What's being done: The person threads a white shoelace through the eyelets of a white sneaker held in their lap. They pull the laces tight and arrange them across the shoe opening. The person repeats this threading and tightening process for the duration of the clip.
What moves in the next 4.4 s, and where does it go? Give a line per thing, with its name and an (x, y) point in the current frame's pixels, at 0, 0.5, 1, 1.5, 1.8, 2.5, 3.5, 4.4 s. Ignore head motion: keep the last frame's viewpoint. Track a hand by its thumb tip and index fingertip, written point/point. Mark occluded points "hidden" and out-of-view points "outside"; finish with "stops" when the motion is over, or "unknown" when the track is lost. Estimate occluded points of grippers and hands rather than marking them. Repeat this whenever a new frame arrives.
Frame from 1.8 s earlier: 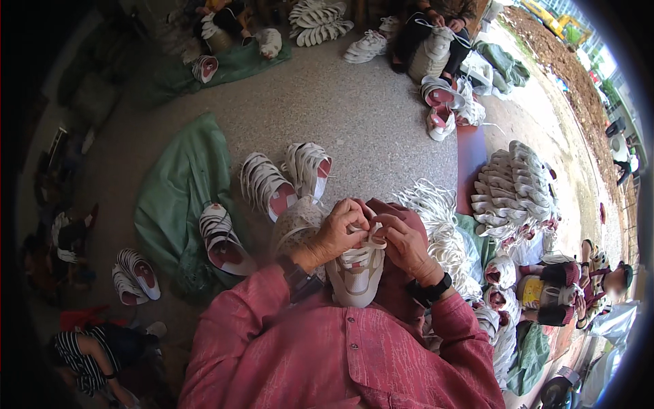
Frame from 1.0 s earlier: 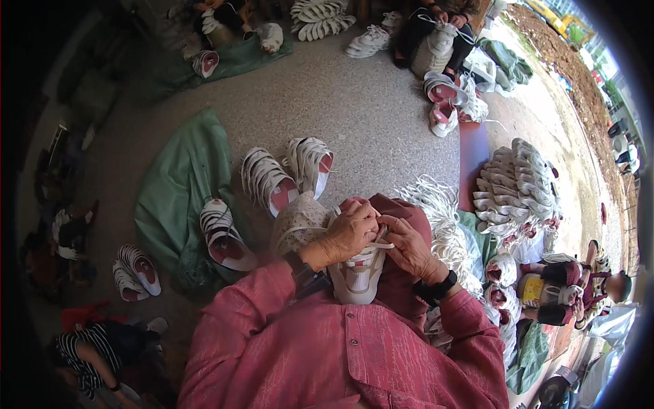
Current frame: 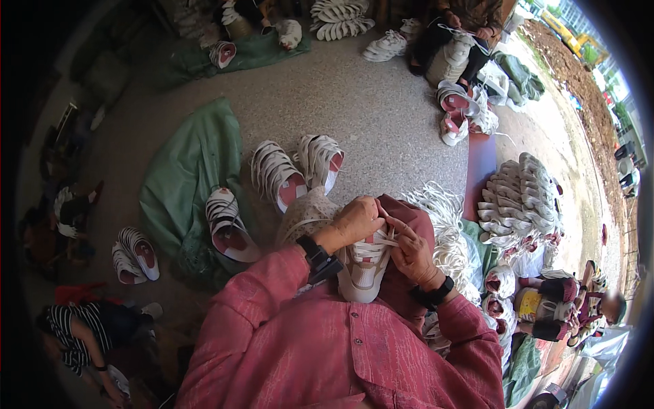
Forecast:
white sneaker with pink lining: (364, 264) (363, 254) (361, 256) (358, 252) (365, 252) (363, 255) (360, 257) (355, 259)
white shoelace: (375, 243) (358, 235) (345, 230) (355, 236) (364, 237) (360, 238) (361, 245) (358, 246)
left hand: (384, 224)/(375, 220) (321, 229)/(339, 236) (227, 194)/(239, 191) (218, 207)/(231, 201) (303, 213)/(310, 215) (345, 220)/(348, 230) (347, 236)/(343, 241) (340, 230)/(333, 233)
right hand: (396, 250)/(403, 250) (411, 236)/(405, 225) (377, 224)/(372, 210) (457, 211)/(447, 220) (436, 229)/(444, 212) (390, 223)/(389, 220) (372, 239)/(369, 231) (349, 226)/(347, 223)

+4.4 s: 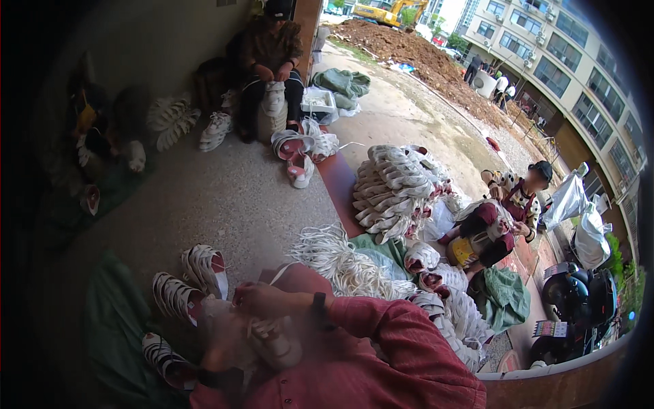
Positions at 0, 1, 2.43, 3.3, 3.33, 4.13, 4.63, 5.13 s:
white shoelace: (267, 325) hidden (262, 318) (257, 312) (258, 311) (261, 308) (260, 308) (253, 284)
left hand: (245, 321)/(243, 326) (247, 324)/(239, 309) (254, 326)/(252, 319) (255, 327)/(250, 329) (255, 326)/(250, 330) (259, 330)/(254, 329) (258, 297)/(259, 293) (264, 301)/(275, 305)
right hand: (248, 314)/(244, 313) (250, 314)/(251, 316) (266, 263)/(265, 261) (270, 249)/(262, 251) (277, 241)/(269, 242) (273, 303)/(276, 295) (272, 271)/(275, 281) (239, 288)/(243, 299)

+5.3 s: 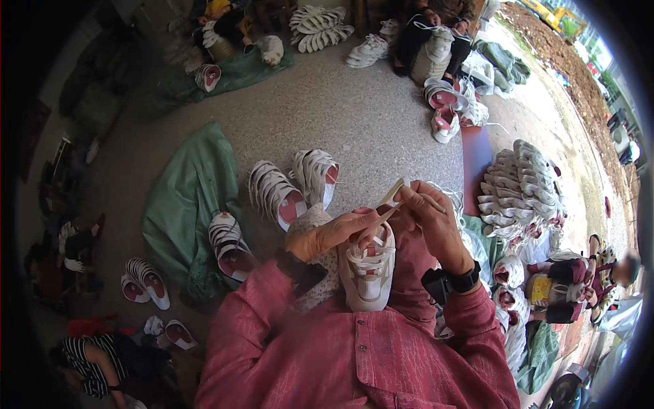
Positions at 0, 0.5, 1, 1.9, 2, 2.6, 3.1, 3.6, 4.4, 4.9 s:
white shoelace: (386, 207) (368, 250) (381, 218) (368, 240) (370, 241) (369, 245) (381, 249) (384, 250) (372, 257) (386, 254)
left hand: (373, 227)/(381, 235) (388, 208)/(380, 223) (391, 214)/(396, 217) (276, 232)/(273, 234) (270, 236)/(271, 236) (322, 226)/(323, 218) (377, 236)/(380, 236) (379, 240)/(383, 236) stops
right hand: (409, 190)/(396, 203) (420, 218)/(416, 224) (407, 231)/(404, 238) (446, 203)/(436, 206) (449, 204)/(438, 206) (397, 239)/(390, 245) (401, 242)/(397, 248) (397, 237)/(396, 247) (386, 242)/(394, 243) (399, 238)/(398, 248)

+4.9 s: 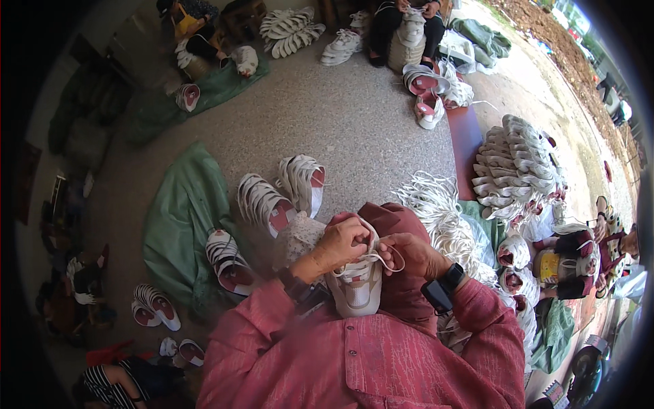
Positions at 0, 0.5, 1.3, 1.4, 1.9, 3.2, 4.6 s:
white shoelace: (372, 257) (370, 256) (350, 251) (352, 252) (352, 250) (315, 250) (351, 258)
left hand: (364, 245)/(366, 236) (366, 244)/(367, 240) (319, 234)/(320, 226) (337, 253)/(343, 236) (344, 248)/(346, 245) (214, 239)/(225, 238) (325, 252)/(325, 252)
right hand: (384, 238)/(383, 249) (381, 224)/(376, 242) (372, 225)/(369, 230) (384, 244)/(374, 235) (373, 230)/(371, 238) (352, 245)/(348, 245) (344, 249)/(333, 244)

